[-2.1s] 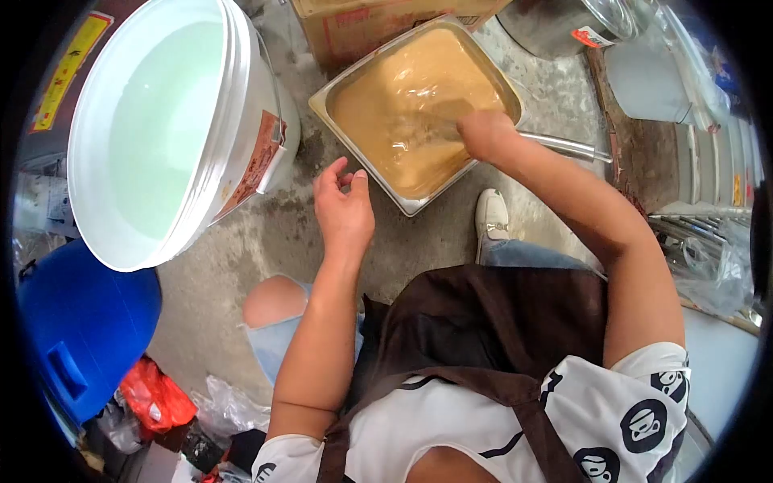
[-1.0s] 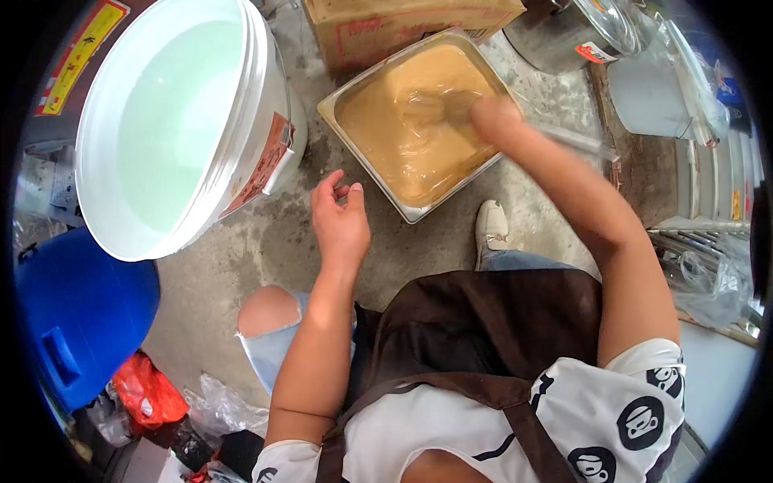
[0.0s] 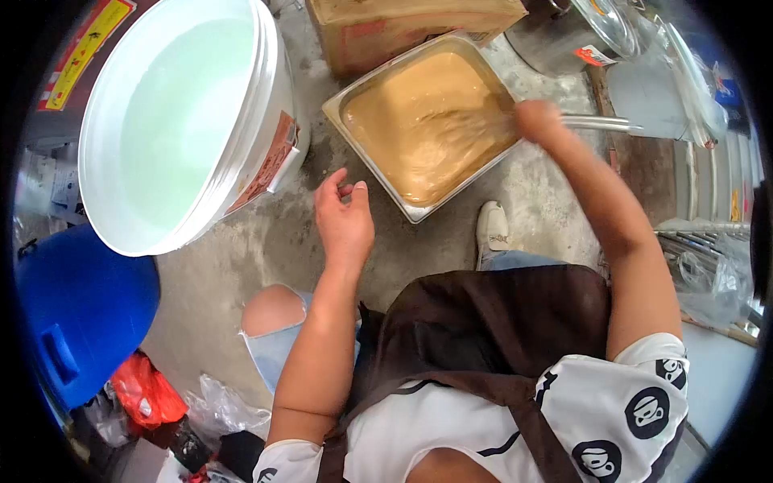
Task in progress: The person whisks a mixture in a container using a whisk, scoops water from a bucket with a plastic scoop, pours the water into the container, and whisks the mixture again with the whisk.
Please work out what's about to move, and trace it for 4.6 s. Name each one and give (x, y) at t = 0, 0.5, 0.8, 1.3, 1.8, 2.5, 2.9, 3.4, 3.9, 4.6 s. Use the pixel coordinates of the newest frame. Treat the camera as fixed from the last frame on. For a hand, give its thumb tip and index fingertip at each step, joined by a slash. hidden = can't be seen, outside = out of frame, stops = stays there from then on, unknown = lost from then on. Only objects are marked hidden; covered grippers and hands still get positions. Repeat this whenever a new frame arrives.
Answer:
metal wire whisk: (525, 122) (537, 120) (539, 116) (517, 120) (469, 157) (538, 114) (528, 130) (537, 111) (489, 130) (493, 127)
left hand: (360, 186)/(344, 176) (368, 185)/(353, 174) (380, 184)/(366, 171) (370, 189)/(353, 177) (370, 192)/(353, 181) (338, 199)/(323, 189) (341, 185)/(332, 179) (343, 185)/(335, 178) (339, 188)/(332, 178) (344, 186)/(338, 177)
right hand: (518, 122)/(521, 122) (529, 123)/(530, 121) (543, 121)/(543, 118) (492, 118)/(495, 112) (447, 171)/(458, 159) (511, 115)/(523, 110) (510, 137)/(522, 129) (509, 119)/(514, 117) (484, 139)/(490, 137) (483, 137)/(489, 138)

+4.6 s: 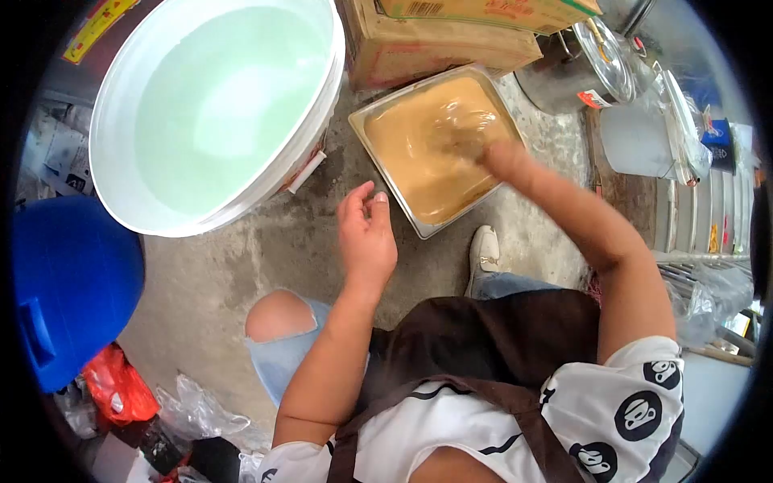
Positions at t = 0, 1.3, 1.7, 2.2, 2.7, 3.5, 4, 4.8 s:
metal wire whisk: (501, 157) (545, 159) (544, 154) (506, 174) (525, 180) (540, 170) (517, 190) (509, 169)
left hand: (379, 195)/(370, 186) (397, 184)/(384, 173) (395, 187)/(383, 177) (384, 189)/(367, 178) (384, 187)/(367, 178) (392, 193)/(364, 182) (384, 189)/(356, 182) (386, 189)/(357, 179)
right hand: (492, 165)/(496, 166) (519, 165)/(528, 163) (512, 162)/(517, 160) (488, 175)/(493, 173) (507, 179)/(515, 177) (516, 174)/(524, 172) (514, 207)/(531, 202) (510, 174)/(522, 158)

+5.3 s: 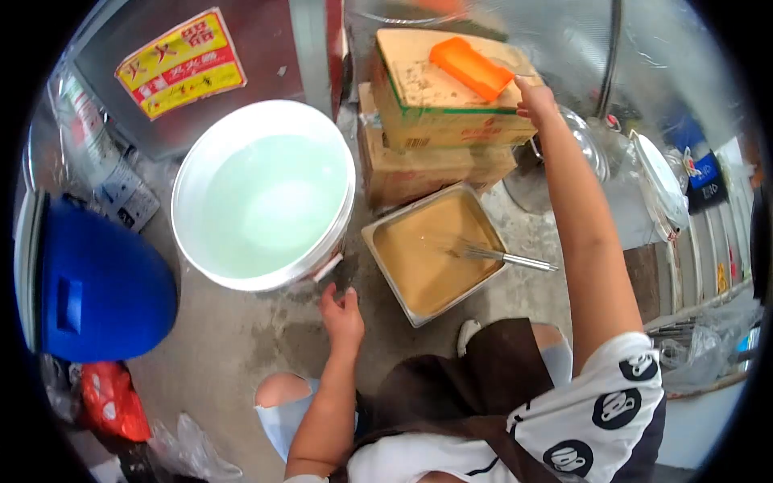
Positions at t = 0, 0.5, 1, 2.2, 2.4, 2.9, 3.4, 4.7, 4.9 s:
orange rectangular plastic scoop: (471, 68) (483, 75) (430, 48) (258, 202) (256, 195) (350, 147) (477, 210) (474, 138) (435, 123)
left hand: (347, 290)/(330, 285) (332, 325)/(315, 319) (333, 324)/(319, 319) (331, 321)/(321, 312) (334, 319)/(325, 312) (336, 315)/(328, 311) (345, 307)/(335, 302) (349, 305)/(338, 301) (355, 304)/(344, 300)
right hand: (513, 76)/(518, 86) (500, 77)/(503, 80) (464, 51)/(458, 55) (281, 180)/(284, 188) (281, 173)/(285, 182) (385, 133)/(393, 144) (504, 200)/(501, 203) (504, 136)/(499, 137) (472, 108)/(466, 105)

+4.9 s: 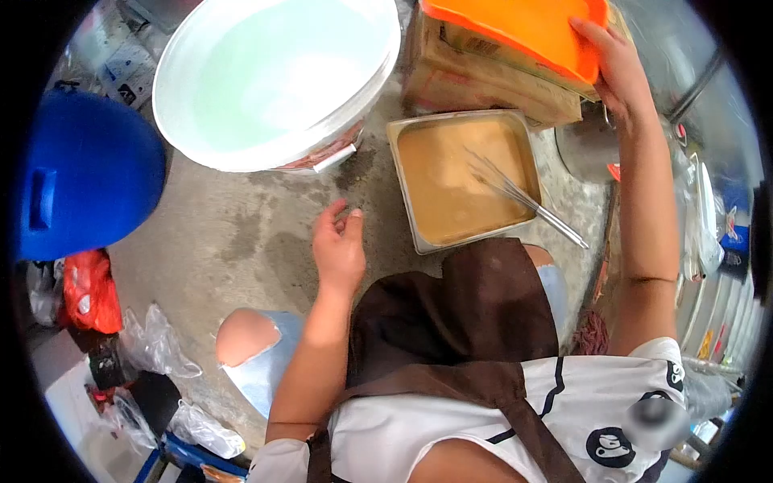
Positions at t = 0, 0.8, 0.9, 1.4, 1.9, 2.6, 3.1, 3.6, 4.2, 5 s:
metal wire whisk: (528, 200) (528, 200) (528, 200) (528, 200) (528, 200) (528, 200) (527, 192) (515, 204) (516, 245) (514, 204)
orange rectangular plastic scoop: (519, 24) (304, 61) (296, 54) (425, 12) (544, 137) (589, 16) outside hidden hidden hidden
left hand: (355, 212)/(342, 204) (356, 214)/(341, 203) (355, 215)/(342, 203) (358, 211)/(348, 200) (375, 206)/(363, 199) (378, 205)/(366, 197) (394, 208)/(378, 197) (408, 208)/(401, 197) (413, 207)/(405, 189) (410, 208)/(401, 187)
right hand: (577, 24)/(568, 20) (333, 33)/(343, 34) (325, 26)/(336, 31) outside/(478, 9) (581, 140)/(583, 135) (627, 45)/(616, 44) (520, 163)/(530, 144) (503, 193)/(504, 177) (493, 232)/(500, 226) (488, 195)/(498, 194)

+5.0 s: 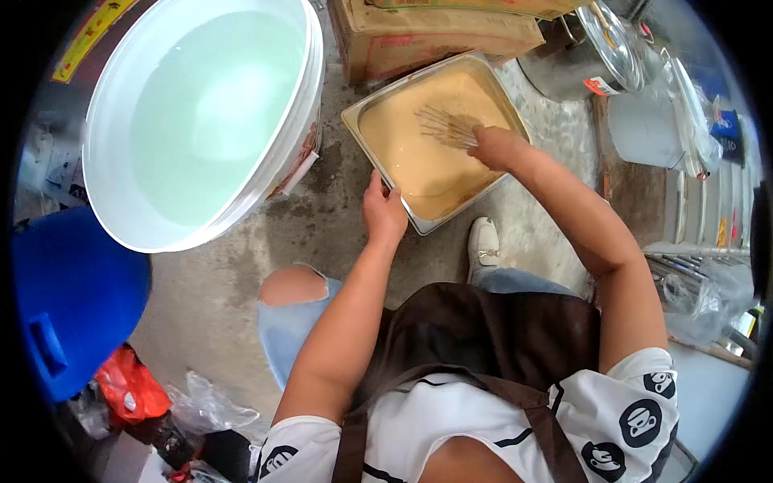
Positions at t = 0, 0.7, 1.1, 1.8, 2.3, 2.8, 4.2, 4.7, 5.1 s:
metal wire whisk: (501, 149) (542, 159) (540, 156) (545, 153) (501, 162) (518, 175) (501, 163) (511, 182) (528, 173)
right hand: (473, 152)/(483, 147) (514, 159)/(517, 160) (508, 159)/(512, 157) (518, 151)/(520, 151) (484, 165)/(490, 165) (499, 174)/(506, 171) (483, 165)/(491, 165) (493, 172)/(498, 171) (512, 172)/(516, 173)

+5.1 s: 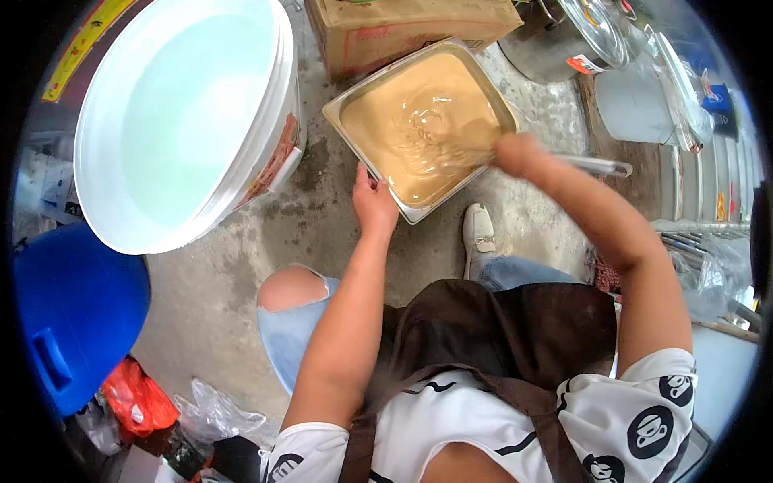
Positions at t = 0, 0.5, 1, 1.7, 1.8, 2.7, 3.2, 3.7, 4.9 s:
metal wire whisk: (517, 156) (530, 126) (492, 138) (523, 124) (477, 142) (527, 143) (529, 123) (532, 113) (467, 157)
left hand: (383, 183)/(367, 164) (386, 188)/(378, 172) (387, 185)/(379, 170) (387, 190)/(372, 171) (387, 189)/(372, 169) (387, 188)/(378, 171) (386, 191)/(369, 170) (388, 189)/(380, 171) (388, 189)/(380, 174)
right hand: (499, 154)/(503, 155) (503, 135)/(507, 134) (472, 144)/(481, 143) (489, 128)/(496, 127) (469, 143)/(476, 141) (505, 145)/(513, 143) (502, 125)/(508, 126) (523, 115)/(527, 110) (451, 172)/(475, 172)

